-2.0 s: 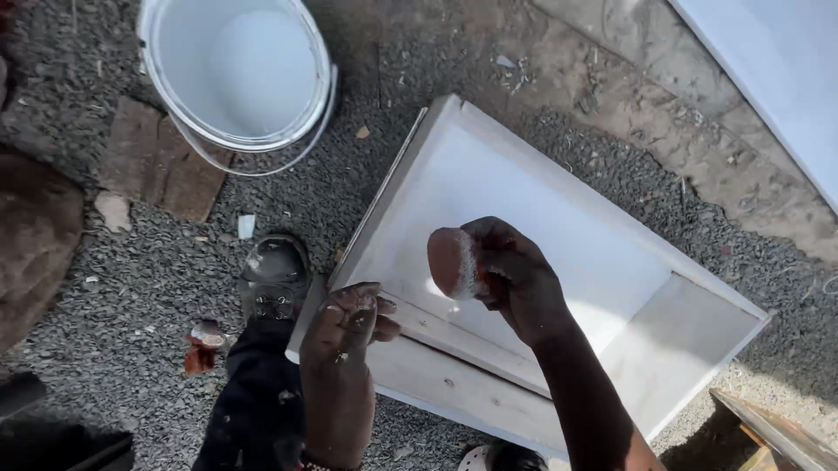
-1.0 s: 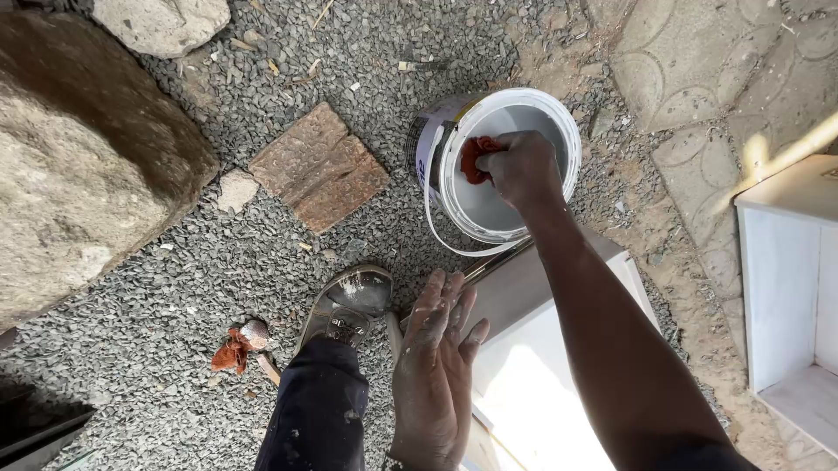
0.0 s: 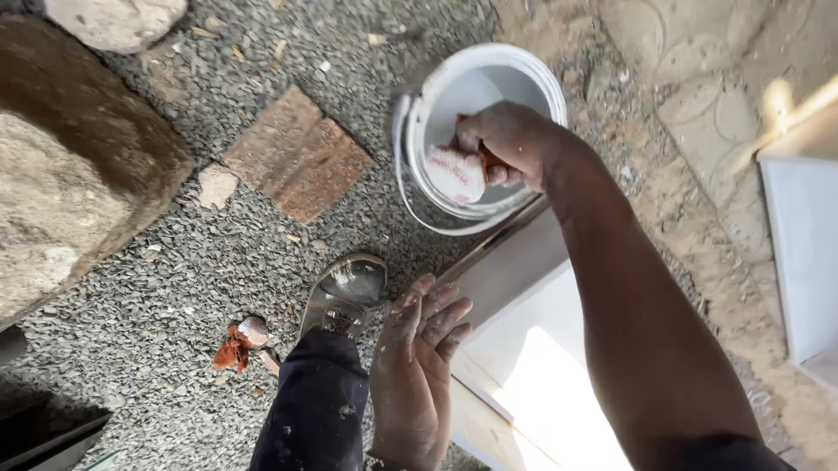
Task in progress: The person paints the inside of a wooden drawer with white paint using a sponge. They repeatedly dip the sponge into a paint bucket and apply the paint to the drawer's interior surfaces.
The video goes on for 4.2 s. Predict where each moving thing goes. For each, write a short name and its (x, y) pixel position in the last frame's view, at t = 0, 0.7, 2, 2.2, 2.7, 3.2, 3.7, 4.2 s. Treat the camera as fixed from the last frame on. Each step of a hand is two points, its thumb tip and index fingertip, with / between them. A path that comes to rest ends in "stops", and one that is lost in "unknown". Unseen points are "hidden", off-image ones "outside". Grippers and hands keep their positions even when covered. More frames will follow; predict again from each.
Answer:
orange cloth-wrapped paint sponge: (461, 171) (556, 366) (441, 286) (547, 393) (451, 275) (432, 298) (525, 345) (451, 126)
left hand: (411, 305)/(432, 277) (526, 403)/(521, 386) (491, 361)/(484, 351) (499, 364)/(491, 354) (484, 354)/(480, 343) (464, 347)/(460, 333) (465, 336)/(468, 322) (477, 288)/(460, 242)
right hand: (473, 143)/(472, 156) (557, 379)/(556, 369) (448, 297)/(456, 282) (541, 386)/(537, 387) (449, 283)/(449, 278) (430, 306)/(431, 307) (540, 355)/(535, 349) (461, 144)/(459, 107)

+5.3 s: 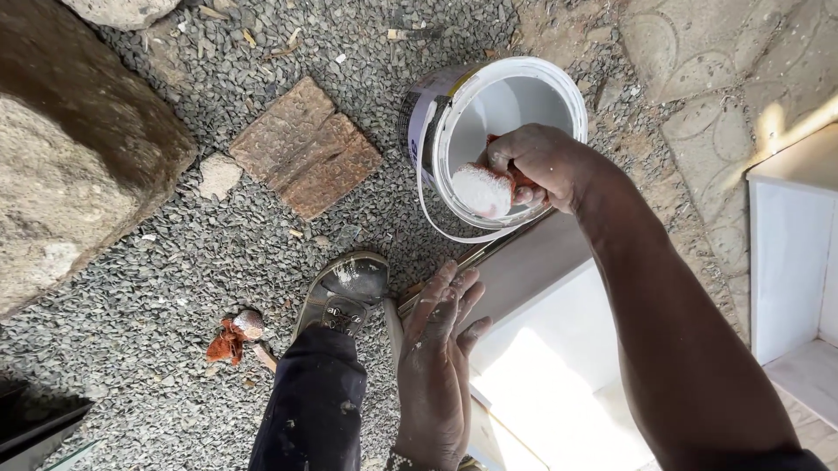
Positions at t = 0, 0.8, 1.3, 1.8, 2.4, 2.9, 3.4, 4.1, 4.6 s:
orange cloth-wrapped paint sponge: (487, 190) (564, 403) (550, 389) (541, 420) (571, 392) (585, 381) (529, 374) (541, 401) (487, 341)
left hand: (448, 301)/(454, 266) (531, 419)/(530, 408) (549, 434)/(546, 425) (560, 431)/(554, 424) (573, 434)/(568, 428) (551, 429)/(547, 425) (493, 460)/(488, 449) (497, 408)/(496, 403) (493, 391)/(497, 385)
right hand: (496, 175)/(484, 181) (571, 405)/(560, 394) (547, 398)/(544, 386) (551, 421)/(543, 423) (572, 400)/(578, 388) (575, 384)/(573, 376) (526, 380)/(525, 376) (535, 404)/(529, 396) (485, 345)/(487, 337)

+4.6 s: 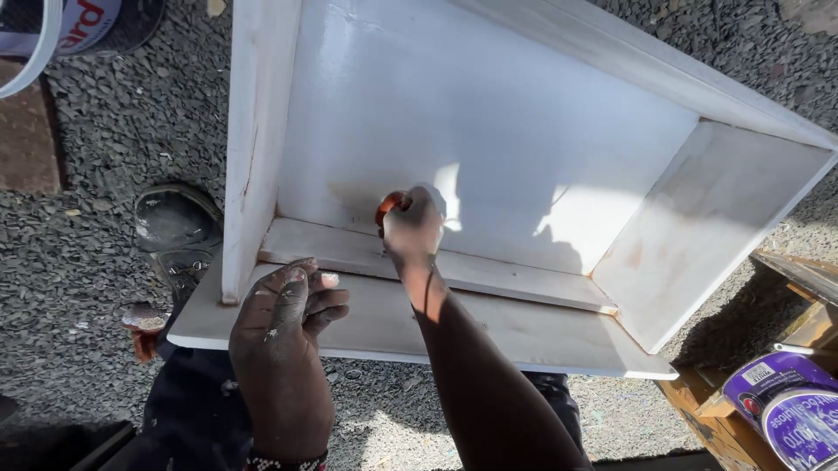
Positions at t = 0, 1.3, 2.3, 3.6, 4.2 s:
orange cloth-wrapped paint sponge: (394, 212) outside outside (317, 198) (377, 218)
left hand: (294, 279)/(313, 268) outside/(23, 138) (10, 211)/(53, 166) (260, 261)/(282, 246) (254, 253)/(274, 241)
right hand: (393, 218)/(392, 207) outside outside (323, 221)/(317, 222) (391, 226)/(382, 228)

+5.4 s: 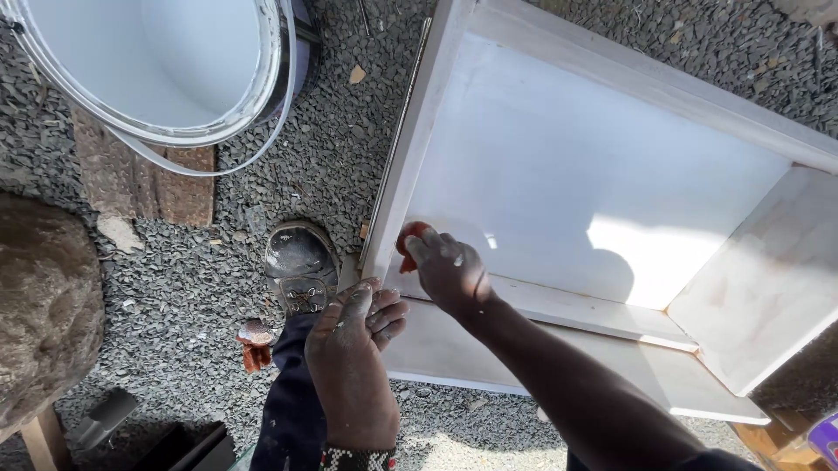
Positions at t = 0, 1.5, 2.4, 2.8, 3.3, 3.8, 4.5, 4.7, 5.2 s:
orange cloth-wrapped paint sponge: (412, 242) (493, 249) (522, 272) (525, 245) (197, 28) (216, 28) (213, 86) (281, 183) (710, 317)
left hand: (362, 293)/(380, 283) (447, 319)/(461, 312) (513, 336)/(526, 336) (401, 302)/(422, 286) (221, 290)/(253, 225) (171, 275)/(233, 211) (223, 279)/(271, 238) (272, 279)/(313, 267) (551, 356)/(563, 353)
right hand: (430, 256)/(423, 251) (505, 272)/(509, 256) (532, 276)/(532, 274) (553, 256)/(538, 219) (222, 46)/(223, 31) (217, 22)/(217, 28) (203, 41)/(216, 70) (289, 151)/(283, 168) (707, 322)/(702, 317)

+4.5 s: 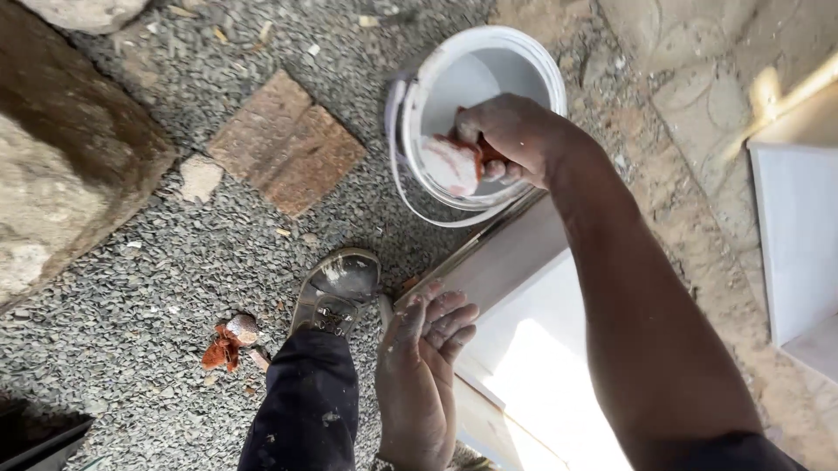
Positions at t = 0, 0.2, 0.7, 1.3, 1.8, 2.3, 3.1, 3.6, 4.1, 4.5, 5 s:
orange cloth-wrapped paint sponge: (456, 164) (509, 267) (589, 437) (550, 409) (554, 395) (520, 392) (550, 404) (614, 364) (490, 362) (567, 405) (557, 334)
left hand: (414, 306)/(441, 286) (431, 317)/(460, 320) (528, 438)/(527, 438) (502, 433)/(501, 433) (560, 427)/(559, 431) (467, 435)/(467, 438) (518, 434)/(517, 434) (546, 436)/(544, 436) (524, 421)/(523, 423) (517, 422)/(518, 424) (514, 364)/(520, 357)
right hand: (476, 140)/(467, 157) (534, 255)/(508, 256) (587, 440)/(583, 435) (555, 412)/(553, 411) (561, 393)/(550, 393) (532, 398)/(521, 395) (563, 409)/(558, 409) (610, 374)/(601, 368) (499, 365)/(491, 364) (569, 415)/(568, 409) (561, 347)/(562, 337)

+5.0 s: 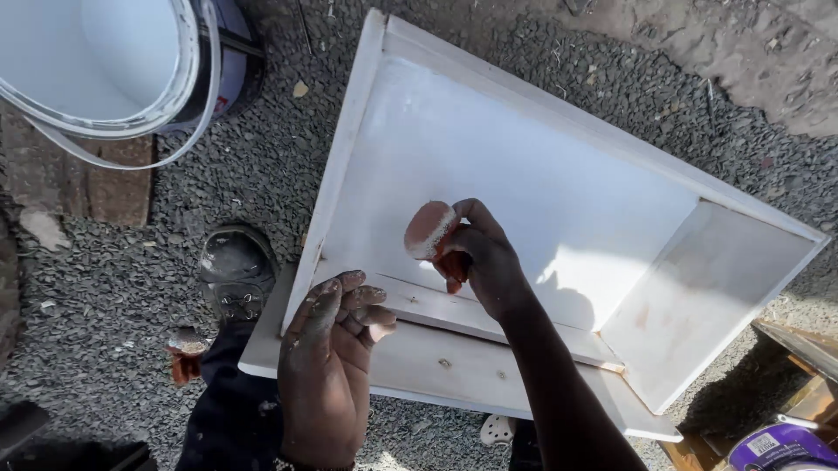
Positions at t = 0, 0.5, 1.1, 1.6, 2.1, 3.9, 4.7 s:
orange cloth-wrapped paint sponge: (435, 235) (135, 31) (150, 49) (126, 83) (250, 236) (424, 130) (372, 168)
left hand: (331, 295)/(357, 283) (95, 243)/(156, 197) (56, 232)/(107, 192) (75, 243)/(117, 215) (169, 256)/(209, 240) (304, 158)/(305, 157) (332, 163)/(318, 171)
right hand: (447, 250)/(443, 237) (137, 44)/outside (154, 40)/(147, 59) (121, 53)/(118, 60) (261, 178)/(232, 189) (424, 146)/(420, 124) (371, 161)/(368, 183)

